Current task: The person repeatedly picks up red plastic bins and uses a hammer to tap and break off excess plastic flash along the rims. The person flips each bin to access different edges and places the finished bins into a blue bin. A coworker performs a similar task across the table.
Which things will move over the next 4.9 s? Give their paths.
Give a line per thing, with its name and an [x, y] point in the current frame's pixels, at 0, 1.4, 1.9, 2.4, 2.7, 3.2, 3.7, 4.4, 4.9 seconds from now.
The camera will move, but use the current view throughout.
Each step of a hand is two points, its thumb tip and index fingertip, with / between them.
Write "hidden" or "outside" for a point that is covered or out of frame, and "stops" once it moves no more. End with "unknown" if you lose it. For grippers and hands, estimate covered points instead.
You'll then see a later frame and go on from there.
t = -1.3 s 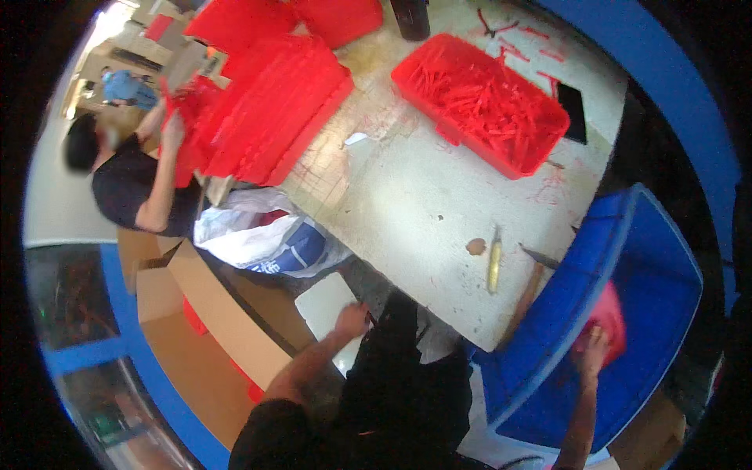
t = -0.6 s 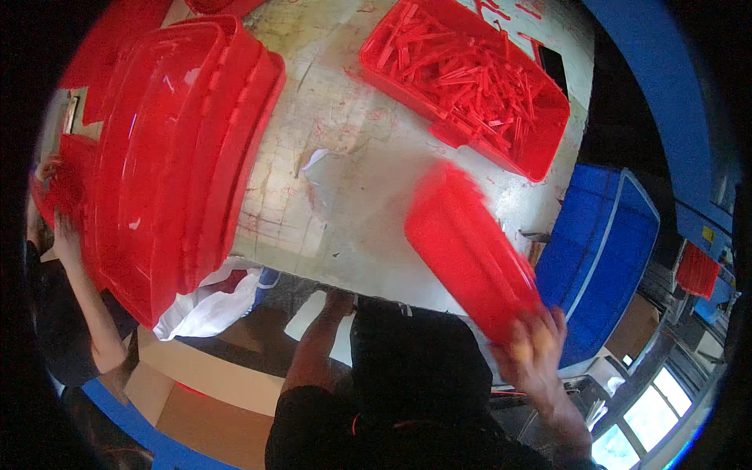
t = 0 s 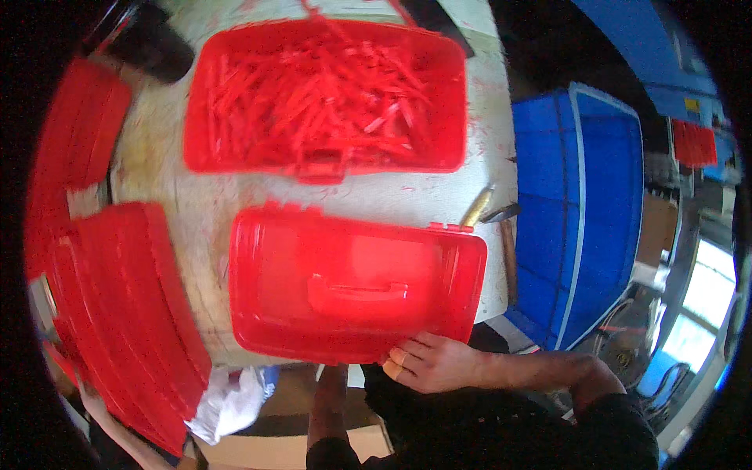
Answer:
red plastic toolbox lid: [356, 286] [364, 369] [387, 307] [375, 313] [375, 320] [379, 337] stops
small red plastic pin: hidden [411, 362] [479, 304] [458, 291] hidden hidden hidden hidden hidden
left hand: [358, 349]/[352, 328] [384, 366]/[417, 326] [412, 223]/[421, 184] [316, 313]/[276, 284] [319, 238]/[302, 191] [371, 267]/[359, 245] [370, 263]/[352, 249] [364, 248]/[350, 236] [364, 244]/[349, 235]
right hand: [412, 371]/[393, 364] [420, 361]/[420, 355] [483, 313]/[474, 306] [462, 302]/[457, 292] [409, 297]/[407, 284] [392, 257]/[409, 260] [398, 263]/[414, 265] [398, 253]/[404, 256] [398, 250]/[402, 248]

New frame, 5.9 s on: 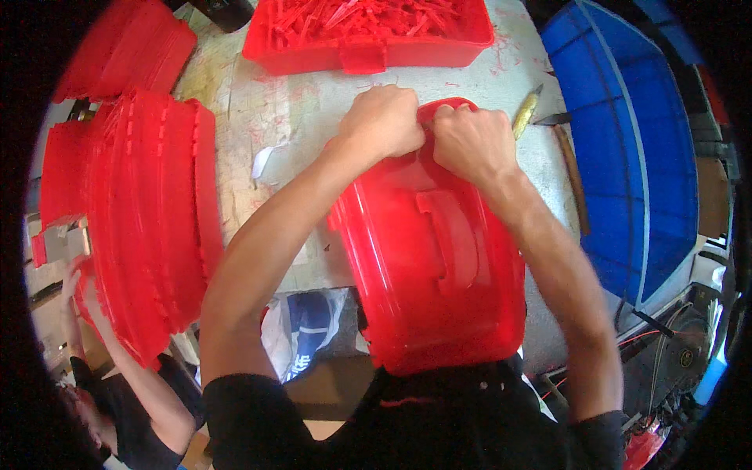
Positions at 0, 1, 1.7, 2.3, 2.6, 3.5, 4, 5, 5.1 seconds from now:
red plastic toolbox lid: [432, 241] [425, 251] [420, 240] [545, 269] [542, 261] [429, 179] [446, 178] [421, 172] [413, 152]
small red plastic pin: hidden hidden [479, 288] [475, 278] [468, 275] [481, 280] [472, 268] hidden hidden
left hand: [409, 130]/[398, 123] [356, 165]/[343, 130] [276, 313]/[300, 217] [575, 243]/[544, 154] [649, 224]/[623, 22] [434, 271]/[428, 261] [473, 277]/[475, 270] [441, 268]/[453, 269] [439, 269]/[448, 273]
right hand: [444, 130]/[451, 133] [452, 142]/[470, 128] [479, 285]/[471, 271] [484, 282]/[478, 297] [477, 279]/[467, 292] [488, 280]/[481, 297] [475, 278]/[461, 283] [547, 265]/[559, 228] [548, 264]/[559, 228]

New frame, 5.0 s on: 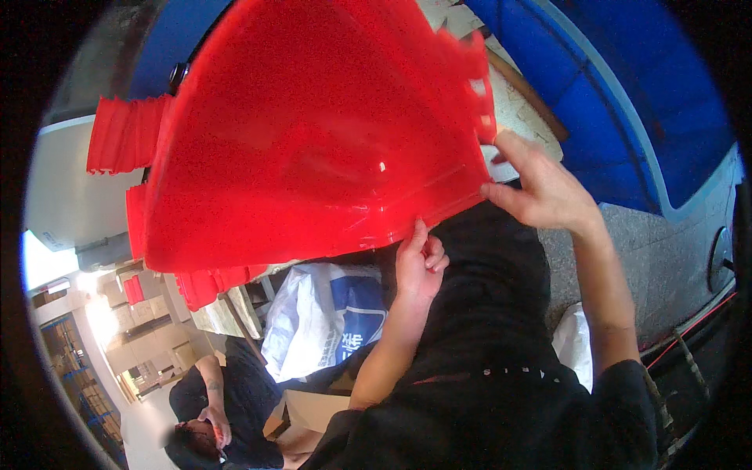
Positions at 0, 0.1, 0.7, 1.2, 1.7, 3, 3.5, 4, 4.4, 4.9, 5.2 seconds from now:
red plastic toolbox lid: [323, 141] [307, 131] [356, 146] [387, 131] [382, 125] [371, 199] [364, 143] [372, 142] [340, 168] [320, 174] [320, 174]
wooden-handled hammer: [523, 89] [523, 89] [539, 198] [538, 271] [452, 218] hidden [509, 104] stops
bunch of red plastic pins: hidden hidden hidden hidden hidden hidden hidden outside [459, 94] [397, 144] [429, 172]
left hand: [414, 219]/[433, 220] [412, 221]/[425, 224] [416, 221]/[422, 225] [423, 221]/[427, 223] [426, 218]/[431, 219] [299, 269]/[306, 258] [309, 176]/[298, 142] [282, 142]/[283, 132] [274, 211]/[272, 203] [313, 239]/[305, 211] [399, 205]/[396, 177]
right hand: [481, 180]/[463, 133] [483, 179]/[461, 132] [517, 91]/[521, 71] [538, 291]/[535, 258] [476, 249]/[477, 224] [334, 35]/[327, 36] [356, 35]/[349, 32] outside [449, 96]/[442, 82] [402, 146]/[395, 136] [436, 176]/[421, 168]

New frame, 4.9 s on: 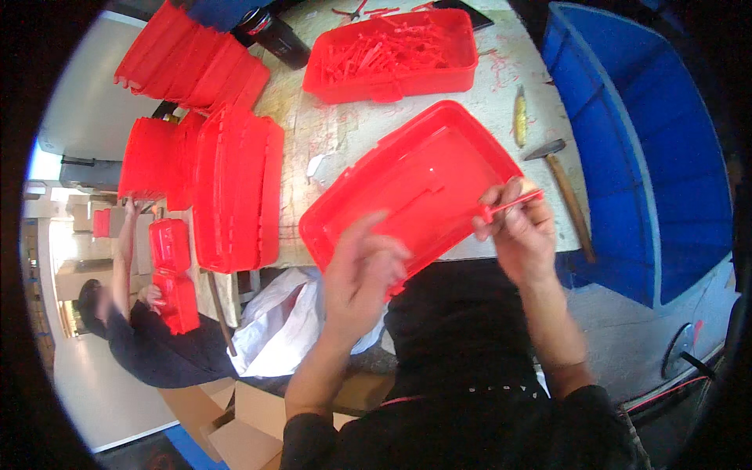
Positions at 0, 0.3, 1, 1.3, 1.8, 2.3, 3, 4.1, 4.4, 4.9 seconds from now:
red plastic toolbox lid: [411, 197] [411, 197] [405, 201] [417, 215] [446, 257] [442, 254] [442, 246] [445, 241] [449, 242] [422, 246]
bunch of red plastic pins: [508, 206] [516, 236] [546, 231] [483, 354] hidden hidden hidden hidden hidden [465, 139]
left hand: [384, 260]/[387, 229] [477, 253]/[483, 228] [495, 181]/[505, 149] [454, 135]/[457, 118] [416, 166]/[417, 151] [428, 177]/[418, 165] [422, 171]/[411, 164] [427, 166]/[416, 162] [433, 166]/[422, 160] [345, 326]/[353, 311]
right hand: [514, 210]/[506, 197] [525, 243]/[512, 230] [564, 242]/[550, 227] [498, 358]/[494, 350] [479, 185]/[479, 174] [447, 170]/[463, 172] [441, 171]/[459, 178] [445, 161]/[465, 167] [448, 156]/[467, 155] [478, 150]/[485, 154]

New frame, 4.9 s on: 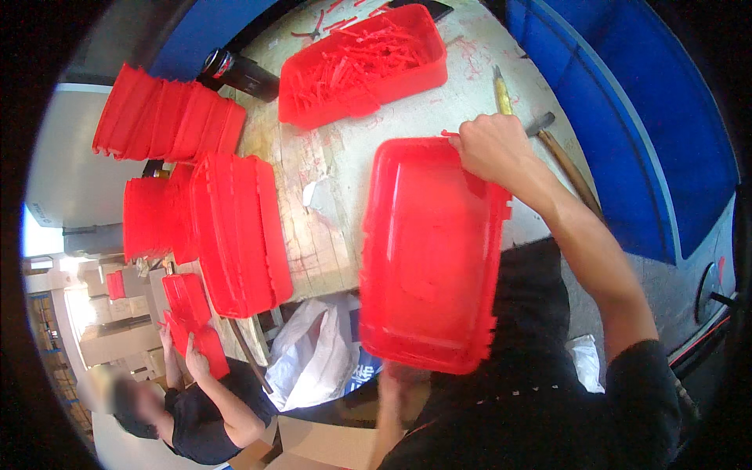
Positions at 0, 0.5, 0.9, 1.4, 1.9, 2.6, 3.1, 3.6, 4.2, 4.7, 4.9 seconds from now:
red plastic toolbox lid: [432, 253] [369, 266] [445, 272] [378, 207] [372, 169] [364, 196] [372, 192] [376, 194] [357, 208] [350, 218] [358, 212]
bunch of red plastic pins: [451, 135] [500, 262] [487, 262] [488, 265] [486, 274] [488, 290] [490, 284] [480, 278] [481, 266] [475, 266] [474, 265]
left hand: [372, 346]/[377, 330] [274, 349]/[220, 216] [350, 344]/[291, 175] [433, 322]/[437, 310] [468, 254]/[484, 259] [482, 269]/[505, 268] [489, 271]/[497, 275] [474, 264]/[489, 274] [475, 263]/[487, 268] [471, 264]/[481, 271] [471, 263]/[478, 270]
right hand: [467, 144]/[475, 146] [505, 272]/[506, 281] [491, 262]/[488, 281] [493, 264]/[489, 282] [495, 286]/[502, 290] [526, 234]/[531, 199] [524, 240]/[527, 210] [523, 241]/[526, 212] [521, 245]/[521, 214] [518, 248]/[519, 215] [527, 250]/[525, 212]

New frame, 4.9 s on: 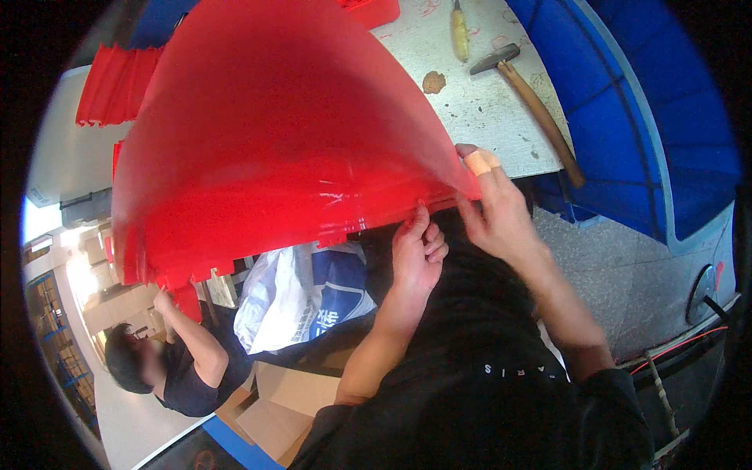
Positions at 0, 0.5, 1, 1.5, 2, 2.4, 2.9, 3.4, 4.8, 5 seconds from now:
red plastic toolbox lid: [288, 147] [355, 116] [380, 113] [383, 105] [327, 105] [338, 113] [336, 146] [338, 143] [334, 164] [339, 167]
wooden-handled hammer: [535, 110] [566, 139] [461, 217] [464, 213] [545, 114] [544, 128] stops
yellow-handled knife: [459, 33] [459, 33] [459, 33] [459, 33] [459, 33] [459, 33] [459, 33] [459, 33] [442, 20] [432, 98]
bunch of red plastic pins: [421, 207] hidden hidden hidden [430, 234] [441, 235] [460, 111] [416, 47] hidden hidden
left hand: [417, 205]/[425, 213] [422, 201]/[427, 210] [428, 201]/[430, 204] [434, 203]/[433, 202] [410, 195]/[431, 199] [416, 208]/[437, 207] [465, 172]/[461, 152] [411, 78]/[426, 52] [364, 80]/[374, 46] [368, 88]/[372, 58]
right hand: [474, 193]/[467, 146] [572, 151]/[567, 131] [491, 253]/[496, 225] [503, 256]/[504, 230] [567, 157]/[573, 130] [454, 159]/[450, 118] [409, 76]/[401, 76] [339, 5]/outside [453, 32]/[468, 29] [450, 97]/[453, 100]

